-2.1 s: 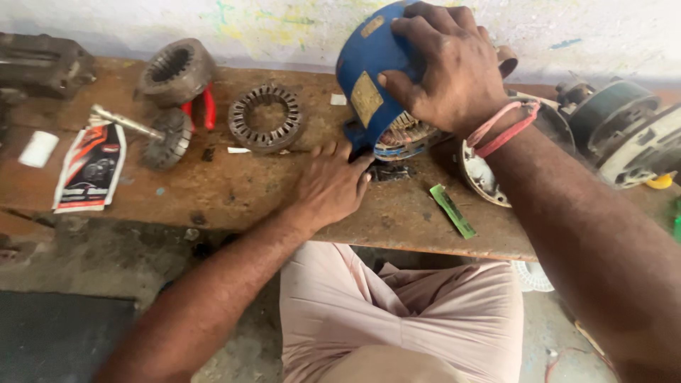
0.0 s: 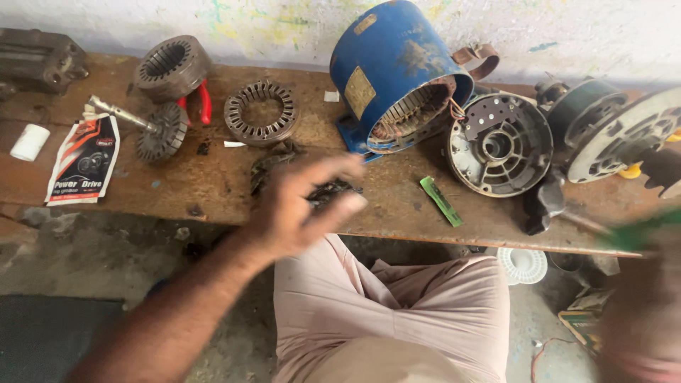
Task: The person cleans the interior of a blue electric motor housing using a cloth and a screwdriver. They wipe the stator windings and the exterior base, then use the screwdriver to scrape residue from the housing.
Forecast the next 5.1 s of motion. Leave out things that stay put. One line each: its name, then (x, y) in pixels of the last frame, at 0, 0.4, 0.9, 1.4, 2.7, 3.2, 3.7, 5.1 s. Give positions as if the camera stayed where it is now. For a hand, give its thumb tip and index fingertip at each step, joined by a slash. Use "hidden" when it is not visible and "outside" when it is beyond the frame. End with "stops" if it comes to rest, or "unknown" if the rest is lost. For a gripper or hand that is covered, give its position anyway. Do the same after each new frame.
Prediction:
green-handled screwdriver: (628, 234) (324, 153) (318, 164) (322, 155) (332, 156) (323, 151) (316, 153) (337, 159)
left hand: (359, 205)/(360, 166) (327, 177)/(321, 163) (309, 177)/(303, 165) (325, 163)/(310, 165) (320, 164)/(315, 155) (321, 160)/(314, 155) (320, 155)/(312, 153) (332, 168)/(326, 155)
right hand: (578, 230)/(600, 209) (426, 138)/(428, 124) (380, 59)/(389, 11) (385, 66)/(389, 18) (388, 62)/(395, 17) (389, 61)/(397, 17) (391, 62)/(399, 23) (390, 61)/(399, 17)

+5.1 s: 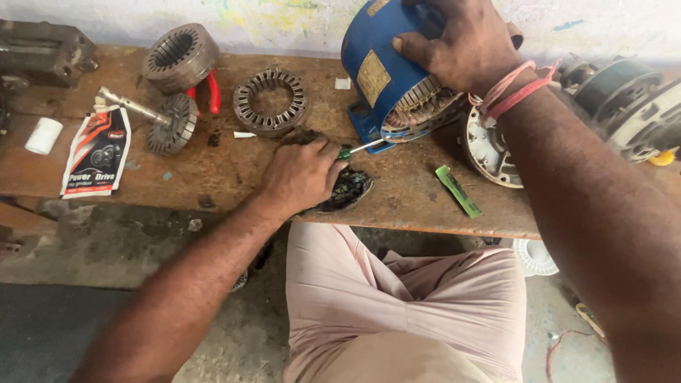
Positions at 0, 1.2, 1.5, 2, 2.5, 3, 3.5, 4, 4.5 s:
left hand: (342, 163)/(336, 149) (345, 172)/(343, 153) (345, 175)/(346, 155) (354, 165)/(351, 152) (343, 164)/(335, 156) (338, 164)/(331, 159) (335, 172)/(333, 153) (335, 170)/(331, 153) (327, 156)/(314, 156)

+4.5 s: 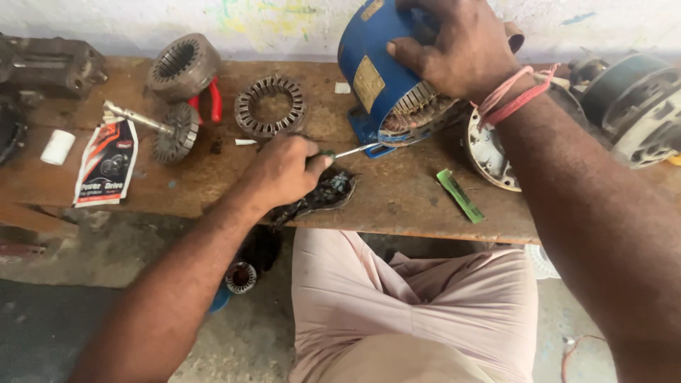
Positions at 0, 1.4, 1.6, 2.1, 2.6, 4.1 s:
dark dirty cloth: (319, 189) (319, 189) (319, 189) (319, 189) (343, 140) (366, 157)
green-handled screwdriver: (332, 157) (325, 157) (343, 156) (401, 177) stops
left hand: (324, 159)/(312, 159) (321, 162)/(309, 158) (334, 164)/(331, 159) (367, 193)/(368, 165) (332, 159)/(336, 146) (358, 159)/(375, 145)

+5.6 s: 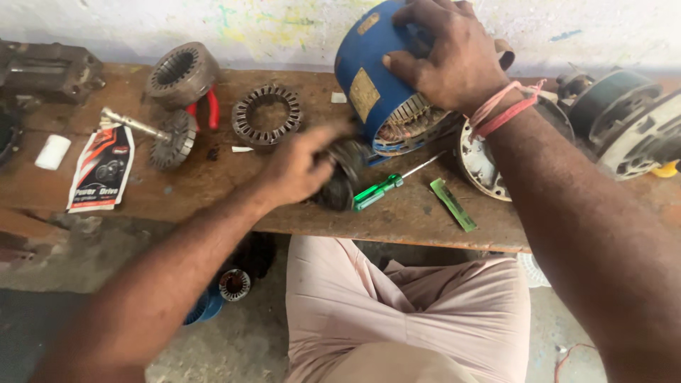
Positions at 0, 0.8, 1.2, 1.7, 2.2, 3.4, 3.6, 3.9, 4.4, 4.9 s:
blue electric motor housing: (399, 78) (394, 77) (401, 75) (401, 74) (393, 75) (396, 72) (401, 73) (406, 77) (411, 89) (406, 91)
dark dirty cloth: (343, 172) (365, 158) (372, 161) (342, 161) (331, 135) (336, 111) (343, 113) (328, 103) (343, 94) (371, 149)
round metal motor end cover: (515, 145) (515, 145) (515, 145) (515, 145) (515, 145) (515, 145) (515, 145) (515, 145) (528, 133) hidden
left hand: (329, 161)/(346, 132) (362, 180)/(379, 164) (360, 182)/(370, 181) (349, 168)/(353, 147) (362, 177)/(379, 153) (369, 143)/(345, 92) (364, 148)/(355, 124) (330, 104)/(324, 96) (345, 82)/(355, 78) (368, 145)/(375, 132)
right hand: (393, 62)/(402, 22) (392, 59)/(402, 17) (394, 60)/(403, 20) (397, 58)/(404, 19) (392, 59)/(400, 17) (397, 58)/(405, 23) (399, 61)/(405, 24) (400, 62)/(412, 28) (409, 89)/(426, 41) (441, 49)/(447, 24)

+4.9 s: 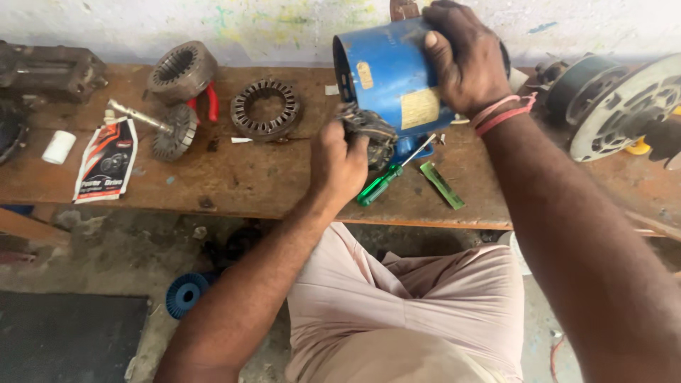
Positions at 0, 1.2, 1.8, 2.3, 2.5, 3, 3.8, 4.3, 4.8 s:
dark dirty cloth: (368, 135) (317, 148) stops
green-handled screwdriver: (395, 171) (443, 202) (421, 192) (412, 171) (411, 172) (410, 177) (421, 182) (418, 172) (424, 163)
left hand: (365, 131)/(371, 119) (386, 194)/(387, 170) (415, 196)/(414, 167) (411, 190)/(409, 164) (409, 191)/(408, 160) (405, 192)/(406, 160) (416, 190)/(414, 158) (416, 196)/(410, 154) (432, 198)/(411, 152)
right hand: (428, 39)/(433, 18) (449, 225)/(436, 203) (424, 210)/(423, 187) (423, 197)/(414, 183) (417, 202)/(413, 192) (408, 200)/(407, 194) (420, 190)/(415, 182) (424, 189)/(421, 175) (436, 180)/(433, 165)

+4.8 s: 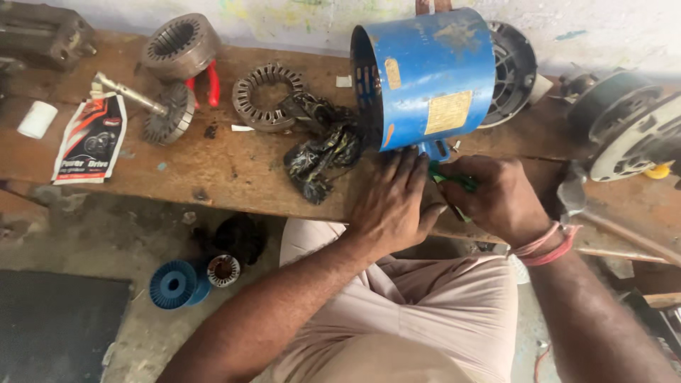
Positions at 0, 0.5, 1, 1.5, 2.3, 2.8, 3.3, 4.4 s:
green-handled screwdriver: (438, 170) (443, 176) (453, 184) (431, 185) (433, 188) (433, 186) (437, 190) (434, 198)
left hand: (443, 209)/(426, 157) (444, 211)/(422, 156) (447, 209)/(426, 156) (437, 211)/(418, 160) (429, 216)/(428, 168) (432, 215)/(429, 174) (431, 213)/(426, 171) (415, 208)/(424, 161)
right hand: (452, 192)/(450, 175) (453, 191)/(451, 175) (451, 193)/(447, 176) (436, 200)/(431, 184) (437, 218)/(436, 199) (434, 220)/(432, 205) (437, 214)/(433, 209) (420, 214)/(420, 189)

